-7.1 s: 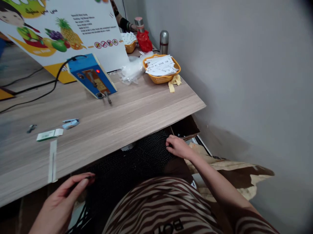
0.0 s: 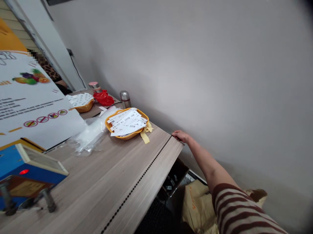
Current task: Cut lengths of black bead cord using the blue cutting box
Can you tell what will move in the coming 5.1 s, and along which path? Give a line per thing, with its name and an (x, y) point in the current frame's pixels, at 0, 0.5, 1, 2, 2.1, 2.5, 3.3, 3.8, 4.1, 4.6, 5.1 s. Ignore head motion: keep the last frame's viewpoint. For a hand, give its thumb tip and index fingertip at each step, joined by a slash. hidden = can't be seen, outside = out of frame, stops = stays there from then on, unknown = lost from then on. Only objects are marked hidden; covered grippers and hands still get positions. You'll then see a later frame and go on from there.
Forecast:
black bead cord length: (138, 181) (141, 184) outside outside outside outside outside outside outside outside outside
right hand: (170, 134)/(174, 136) (175, 135)/(181, 136) (49, 217)/(82, 205) (43, 230)/outside (45, 226)/(45, 231) (46, 216)/(45, 221) outside outside outside outside (47, 211)/(47, 215)

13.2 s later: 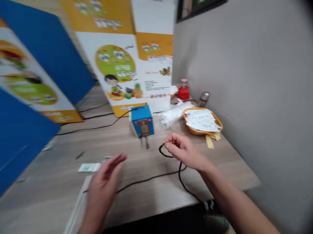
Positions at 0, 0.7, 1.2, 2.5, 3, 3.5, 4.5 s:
black bead cord length: (152, 178) (139, 184) (141, 183) (134, 189) (130, 194) (113, 231) hidden
long black bead supply cord: (190, 192) (164, 189) (165, 188) (189, 199) hidden hidden hidden
right hand: (167, 146)/(168, 147) (149, 148)/(149, 150) (149, 143)/(148, 145) outside outside outside outside

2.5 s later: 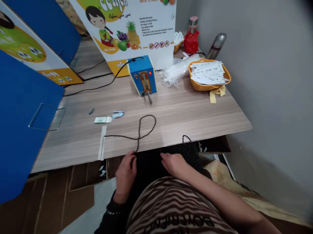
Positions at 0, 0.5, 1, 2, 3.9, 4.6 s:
black bead cord length: (141, 132) (138, 136) (128, 149) hidden hidden hidden
left hand: (134, 159)/(135, 157) (127, 167)/(126, 165) (57, 211)/(56, 209) (133, 168)/(133, 166) stops
right hand: (165, 161)/(163, 158) (150, 166)/(149, 162) (96, 207)/(97, 193) (187, 170)/(190, 169) (174, 157)/(170, 154) unknown

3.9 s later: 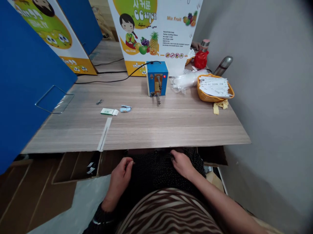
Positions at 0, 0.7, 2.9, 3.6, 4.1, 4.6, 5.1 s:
black bead cord length: hidden hidden (139, 124) (167, 121) stops
long black bead supply cord: hidden hidden (179, 142) (196, 138) hidden hidden hidden
left hand: (132, 162)/(132, 162) (133, 162)/(132, 162) (56, 101)/(54, 104) (136, 114)/(132, 115) (139, 118)/(134, 119) (145, 117)/(140, 118) (149, 117)/(145, 120)

